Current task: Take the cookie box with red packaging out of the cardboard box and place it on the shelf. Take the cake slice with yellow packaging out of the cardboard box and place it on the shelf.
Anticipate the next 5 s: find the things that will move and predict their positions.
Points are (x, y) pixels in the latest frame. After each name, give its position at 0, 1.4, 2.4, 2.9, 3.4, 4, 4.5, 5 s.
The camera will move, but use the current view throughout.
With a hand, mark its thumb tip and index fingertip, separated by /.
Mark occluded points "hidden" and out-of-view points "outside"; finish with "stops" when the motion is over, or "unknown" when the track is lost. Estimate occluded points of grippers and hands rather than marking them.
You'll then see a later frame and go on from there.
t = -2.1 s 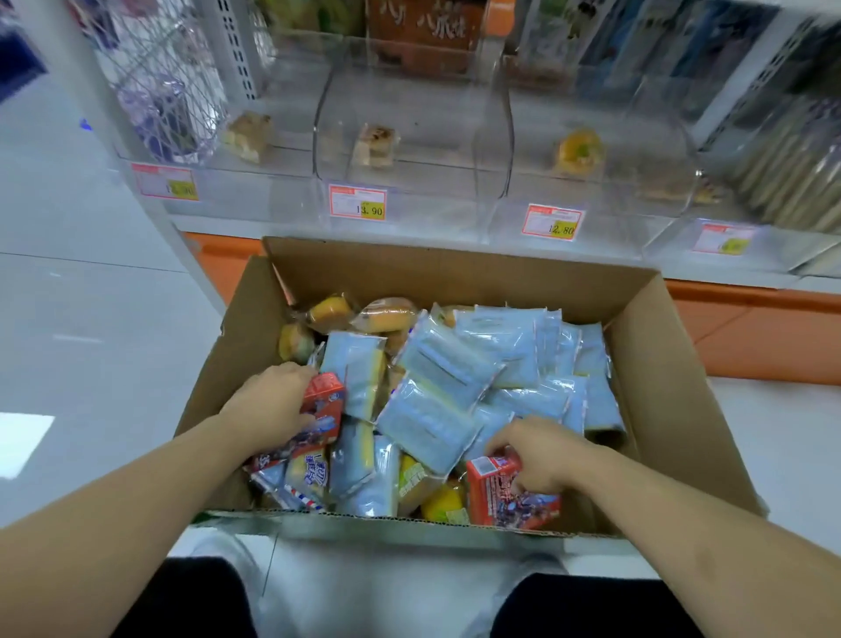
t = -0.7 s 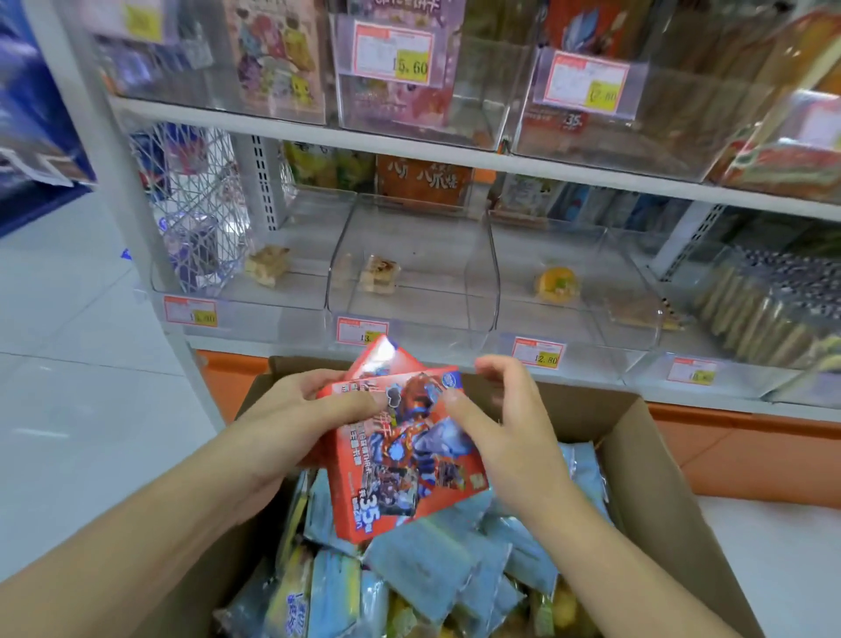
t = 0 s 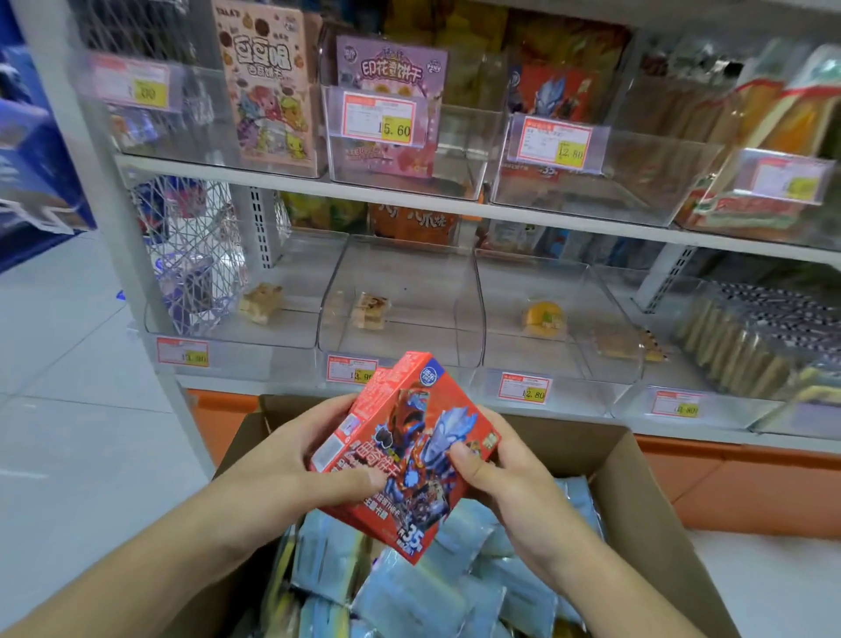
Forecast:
red cookie box: (372, 408) outside (555, 59) hidden hidden hidden hidden hidden
red cookie box: (410, 458) (739, 50) (550, 129) (549, 144) stops
yellow cake slice packet: (423, 547) (423, 547) (423, 547) (423, 547) (423, 547) (423, 547) (441, 525) (423, 613)
left hand: (385, 489)/(384, 408) (513, 123)/(510, 49) (500, 166)/(519, 65) (500, 168)/(516, 60) (332, 586)/(341, 515) (376, 556)/(372, 508) (407, 547)/(405, 513) (425, 520)/(403, 509)
right hand: (438, 451)/(451, 416) (763, 108)/outside (564, 124)/(573, 88) (609, 104)/(656, 38) (464, 545)/(460, 493) (470, 537)/(507, 456) (465, 537)/(478, 507) (467, 515)/(482, 508)

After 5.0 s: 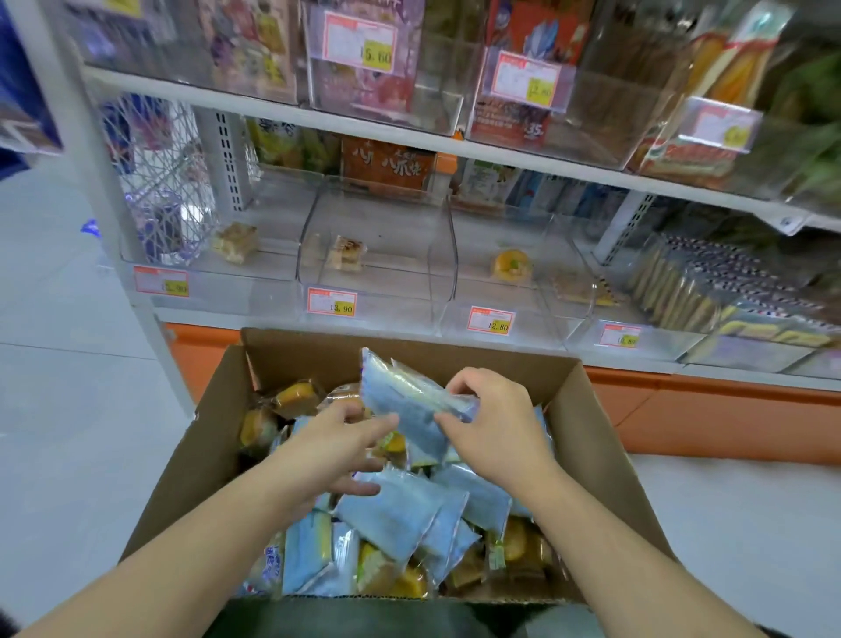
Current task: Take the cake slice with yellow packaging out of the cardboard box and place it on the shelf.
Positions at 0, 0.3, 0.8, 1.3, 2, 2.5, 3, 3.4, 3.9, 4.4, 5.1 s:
yellow cake slice packet: (410, 405) (361, 415) (310, 383) (370, 378) (387, 385) (557, 272) (607, 264) (730, 283) (698, 251) (609, 232) (623, 233)
yellow cake slice packet: (431, 389) (400, 406) (422, 425) (525, 371) (427, 409) (512, 352) (569, 331) (636, 346) (623, 313) (572, 280) (579, 282)
yellow cake slice packet: (585, 291) (585, 291) (585, 291) (585, 291) (585, 291) (585, 291) (585, 291) (585, 291) (585, 291) (581, 288) (595, 322)
left hand: (402, 418)/(382, 415) (400, 403)/(395, 404) (395, 424)/(409, 390) (357, 373)/(379, 361) (423, 414)/(426, 389) (522, 372)/(514, 345) (566, 325)/(561, 327) (652, 346)/(622, 335) (631, 290)/(614, 289) (579, 264)/(566, 259) (596, 266)/(569, 266)
right hand: (438, 417)/(451, 409) (406, 457)/(407, 426) (466, 443)/(488, 398) (532, 388)/(539, 358) (446, 414)/(457, 385) (531, 355)/(537, 346) (588, 342)/(589, 330) (671, 360)/(646, 338) (688, 318)/(678, 310) (594, 290)/(589, 266) (603, 326)/(610, 313)

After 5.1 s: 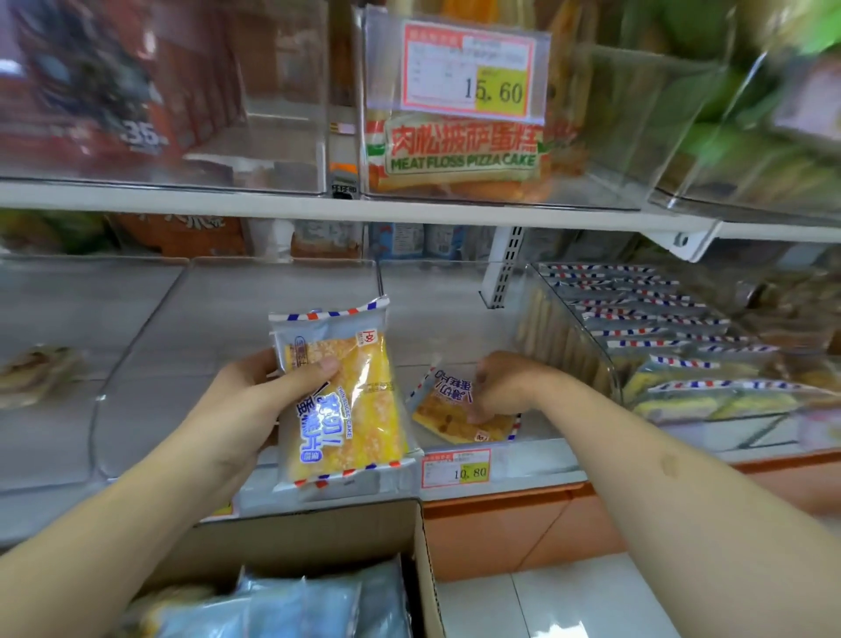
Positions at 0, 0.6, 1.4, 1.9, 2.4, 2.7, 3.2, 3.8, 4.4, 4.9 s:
yellow cake slice packet: (331, 322) (250, 333) hidden hidden hidden hidden hidden hidden hidden hidden
yellow cake slice packet: (342, 399) (262, 425) (126, 594) (94, 537) (379, 336) (476, 269) (423, 293) (420, 285) (422, 286) hidden
yellow cake slice packet: (463, 409) (459, 392) outside (183, 632) (410, 453) (489, 344) (429, 334) (422, 328) stops
left hand: (351, 373)/(339, 362) (253, 374)/(263, 373) (104, 540)/(204, 565) (166, 613)/(209, 547) (412, 399)/(395, 335) (441, 352)/(412, 292) (417, 376)/(400, 301) (416, 380)/(399, 303) (412, 379)/(390, 306) outside/(222, 553)
right hand: (464, 422)/(480, 395) (508, 435)/(489, 375) (238, 594)/(232, 502) (169, 556)/(307, 408) (403, 458)/(413, 404) (485, 352)/(501, 322) (419, 333)/(442, 296) (419, 319)/(435, 305) (425, 331)/(463, 299) (400, 527)/(403, 502)

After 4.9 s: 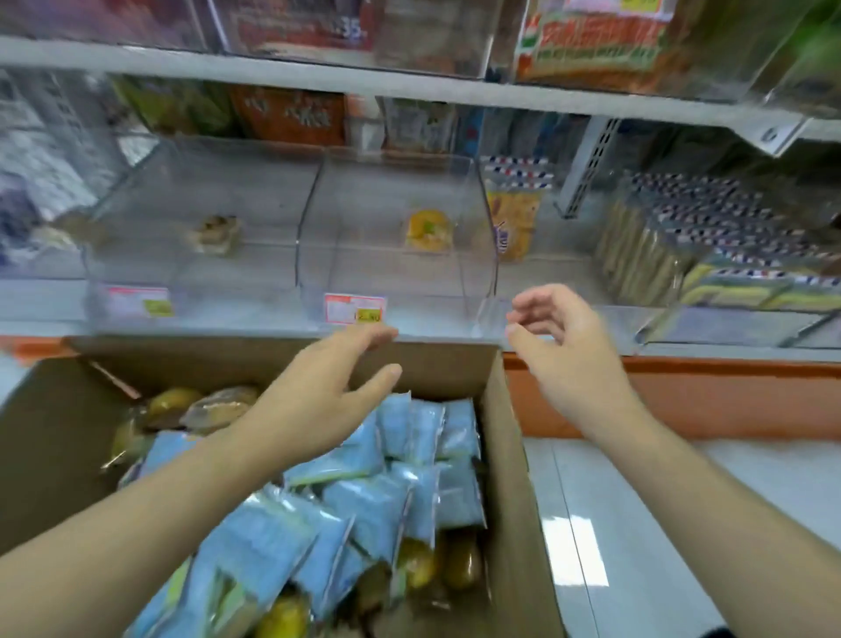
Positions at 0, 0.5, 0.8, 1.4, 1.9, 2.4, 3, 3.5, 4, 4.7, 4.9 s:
yellow cake slice packet: (335, 454) (335, 454) (335, 454) (299, 418) (317, 410) (291, 405) (322, 386) (325, 393) hidden hidden hidden
yellow cake slice packet: hidden (362, 519) (357, 515) (326, 494) (335, 473) (356, 445) (390, 374) (371, 395) (369, 435) (418, 351) (446, 336)
yellow cake slice packet: hidden hidden hidden (345, 534) (351, 510) (409, 608) stops
left hand: (396, 369)/(397, 330) (245, 543)/(254, 498) (266, 518)/(279, 478) (298, 583)/(329, 421) (331, 458)/(345, 420) (312, 421)/(330, 401) (325, 393)/(334, 374) (356, 423)/(357, 388) (348, 461)/(367, 393) (398, 370)/(380, 331) (430, 346)/(411, 299)
right hand: (509, 330)/(514, 311) (372, 523)/(395, 463) (367, 526)/(392, 487) (371, 471)/(398, 464) (374, 464)/(362, 409) (373, 407)/(369, 387) (413, 344)/(419, 340) (384, 359)/(409, 349) (391, 405)/(396, 368) (466, 351)/(464, 325) (480, 372)/(499, 310)

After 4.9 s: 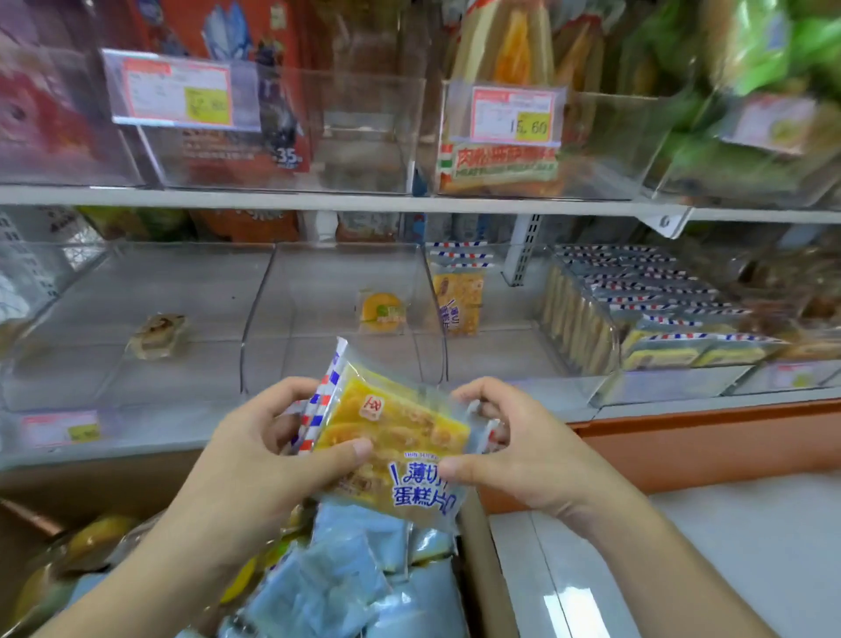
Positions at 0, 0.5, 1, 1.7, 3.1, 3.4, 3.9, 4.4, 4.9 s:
yellow cake slice packet: hidden (529, 260) (544, 250) (526, 257) hidden hidden hidden hidden hidden
yellow cake slice packet: (394, 441) (528, 317) (528, 289) (512, 290) stops
yellow cake slice packet: hidden hidden hidden hidden hidden hidden (317, 606) (287, 616) (228, 557)
left hand: (375, 458)/(354, 408) (527, 316)/(521, 278) (537, 272)/(524, 239) (523, 269)/(515, 248) (469, 288)/(481, 261) (483, 291)/(487, 260) (268, 614)/(261, 576) outside/(220, 590) (212, 520)/(256, 567)
right hand: (431, 477)/(447, 405) (532, 326)/(557, 273) (580, 370)/(589, 319) (585, 372)/(590, 324) (584, 375)/(588, 327) (568, 362)/(575, 316) (379, 542)/(372, 497) (292, 620)/(335, 546) (251, 572)/(264, 533)

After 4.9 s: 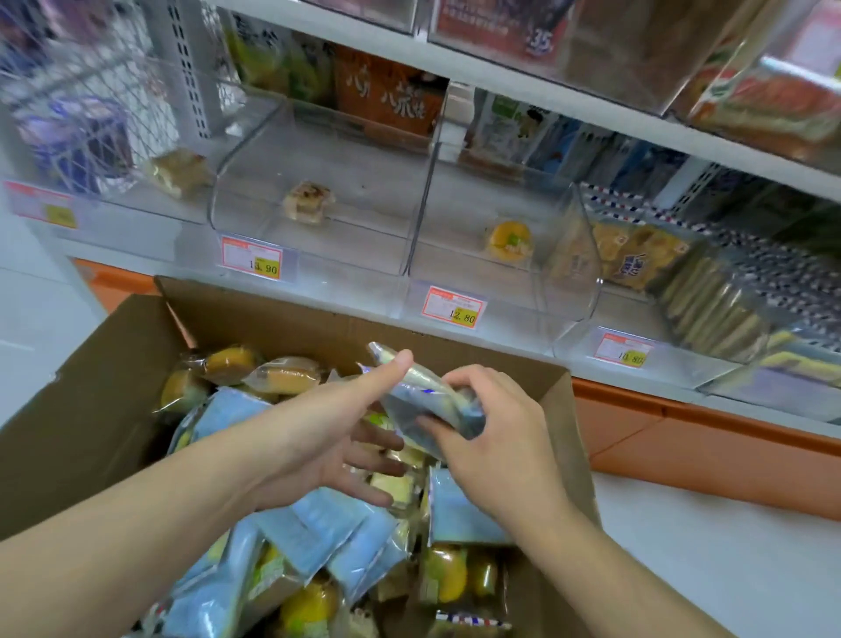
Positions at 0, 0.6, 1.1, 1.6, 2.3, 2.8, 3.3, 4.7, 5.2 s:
yellow cake slice packet: (427, 401) (474, 400) (559, 354) (504, 417) (494, 402) (638, 377) (674, 261) (611, 271) (611, 271)
yellow cake slice packet: (410, 375) (387, 423) (441, 382) (448, 439) (426, 361) (638, 305) (701, 211) (621, 229) (621, 229)
left hand: (419, 367)/(422, 420) (449, 413)/(440, 357) (431, 333)/(461, 336) (520, 370)/(478, 380) (489, 426)/(477, 400) (648, 394)/(638, 329) (654, 301)/(642, 236) (493, 398)/(484, 351) (312, 532)/(344, 470)
right hand: (419, 422)/(437, 395) (466, 416)/(473, 376) (567, 360)/(568, 341) (525, 431)/(517, 381) (531, 439)/(532, 379) (630, 405)/(635, 333) (663, 267)/(688, 246) (546, 387)/(560, 361) (374, 535)/(390, 490)

